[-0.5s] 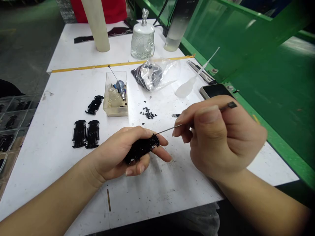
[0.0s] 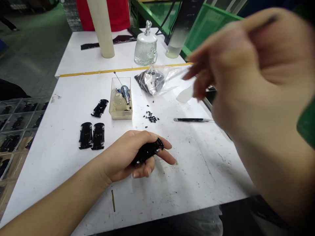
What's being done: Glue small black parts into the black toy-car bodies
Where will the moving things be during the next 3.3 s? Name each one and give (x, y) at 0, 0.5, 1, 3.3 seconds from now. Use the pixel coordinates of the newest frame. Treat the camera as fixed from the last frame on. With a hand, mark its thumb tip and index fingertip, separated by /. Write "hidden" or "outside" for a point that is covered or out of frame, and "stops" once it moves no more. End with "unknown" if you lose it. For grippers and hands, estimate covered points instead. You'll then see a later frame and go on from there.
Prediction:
thin metal applicator rod with dark end: (217, 54) (114, 62) (116, 89) (116, 89)
left hand: (157, 137)/(169, 149) (157, 138)/(168, 149) (156, 132)/(170, 142) (77, 130)/(69, 128)
right hand: (216, 31)/(197, 66) (102, 61)/(115, 84) (159, 104)/(159, 98) (194, 95)/(218, 74)

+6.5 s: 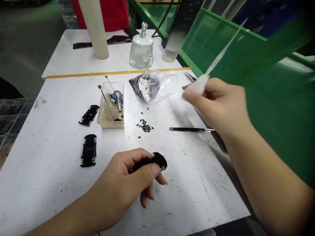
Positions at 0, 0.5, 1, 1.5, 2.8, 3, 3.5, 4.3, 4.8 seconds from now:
black toy-car body: (149, 163) (153, 171) (153, 176) (149, 166) (134, 153) (133, 154) (144, 175) (144, 176) (142, 176)
black and silver tweezers: (193, 130) (194, 130) (170, 126) (170, 124) (188, 135) (187, 135) (198, 127) (196, 134) (193, 134)
translucent long-nozzle glue bottle: (197, 87) (178, 101) stops
tiny black plastic part: (139, 137) (139, 137) (139, 137) (141, 136) (146, 152) (146, 152) (157, 148) hidden hidden
left hand: (161, 162)/(163, 174) (163, 169)/(160, 176) (163, 177)/(160, 176) (164, 165)/(162, 164) (148, 143)/(150, 139) (149, 143)/(151, 141) (157, 157)/(166, 170) (157, 162)/(167, 171) (153, 157)/(166, 174)
right hand: (183, 93)/(187, 93) (193, 129)/(198, 125) (152, 134)/(158, 124) (152, 132)/(162, 125) (168, 144)/(179, 135) (164, 146)/(177, 137) (181, 135)/(192, 127) (175, 146)/(186, 142) (173, 147)/(184, 142)

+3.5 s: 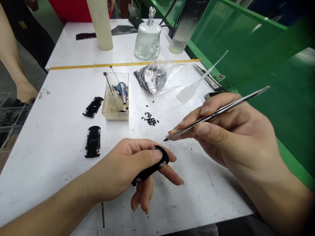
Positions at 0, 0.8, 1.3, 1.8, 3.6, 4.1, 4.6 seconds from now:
black toy-car body: (151, 167) (150, 168) (148, 168) (149, 170) (141, 158) (143, 159) (146, 161)
black and silver tweezers: (217, 114) (213, 122) (208, 123) (207, 124) (207, 138) stops
thin metal applicator rod with dark end: (109, 86) (109, 86) (109, 86) (109, 86) hidden hidden (172, 33)
left hand: (164, 150)/(173, 162) (164, 154)/(174, 164) (160, 150)/(174, 166) (162, 147)/(172, 170) (150, 139)/(163, 153) (150, 138)/(166, 155) (152, 140)/(167, 157)
right hand: (193, 125)/(206, 116) (186, 137)/(199, 132) (184, 138)/(196, 133) (183, 141)/(194, 136) unknown

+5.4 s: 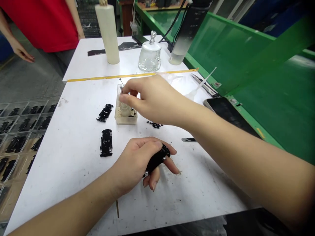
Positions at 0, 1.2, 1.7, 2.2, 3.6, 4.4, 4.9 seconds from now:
black toy-car body: (106, 142) hidden (116, 148) (147, 189) (149, 151) stops
thin metal applicator rod with dark end: (122, 90) (121, 98) stops
translucent long-nozzle glue bottle: (192, 96) (192, 96) (192, 96) (192, 96) (215, 112) (211, 113) (211, 113)
left hand: (161, 143)/(175, 155) (136, 121)/(134, 132) (125, 141)/(113, 135) (166, 181)/(166, 167) (161, 150)/(165, 156) stops

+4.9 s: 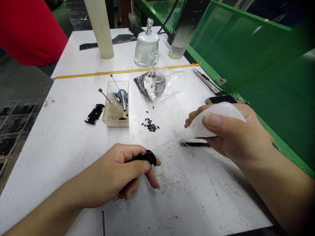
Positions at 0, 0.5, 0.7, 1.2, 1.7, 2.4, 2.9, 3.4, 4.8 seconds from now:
black toy-car body: (141, 159) (141, 159) (141, 159) (142, 161) (141, 157) (142, 156) (141, 156) (143, 157) (129, 147)
black and silver tweezers: (202, 144) (202, 144) (202, 144) (202, 144) (204, 141) (192, 116) (189, 116) (180, 115) (194, 125)
translucent long-nozzle glue bottle: (215, 121) (237, 99) (230, 75) (189, 96) (186, 99) stops
left hand: (152, 161)/(159, 167) (152, 160)/(158, 167) (153, 160)/(158, 168) (154, 162)/(158, 168) (152, 161)/(157, 166) (152, 159)/(157, 165) (151, 159)/(157, 165) (152, 158)/(158, 164) (144, 139)/(148, 131)
right hand: (199, 118)/(191, 126) (242, 82)/(224, 113) (211, 84)/(208, 87) (176, 102)/(183, 102) (201, 141)/(198, 139) (167, 121)/(171, 117) (166, 121)/(169, 119) (155, 120)/(158, 117) (169, 129)/(178, 125)

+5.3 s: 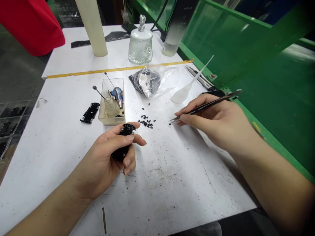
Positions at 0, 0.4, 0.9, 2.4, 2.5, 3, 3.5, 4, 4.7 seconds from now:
black toy-car body: (123, 141) (125, 141) (125, 142) (129, 145) (129, 148) (130, 152) (129, 154) (132, 156) (130, 144)
black and silver tweezers: (205, 107) (206, 107) (204, 108) (250, 119) (249, 144) outside outside hidden (187, 123)
left hand: (136, 136)/(141, 126) (136, 136)/(140, 126) (137, 135)/(141, 126) (144, 141)/(147, 136) (145, 142)/(148, 138) (148, 153)/(151, 142) (148, 154)/(149, 142) (153, 154)/(152, 139) (140, 139)/(145, 129)
right hand: (177, 115)/(183, 113) (177, 115)/(183, 115) (177, 117)/(182, 117) (223, 133)/(207, 126) (213, 143)/(201, 136) (206, 180)/(194, 166) outside unknown

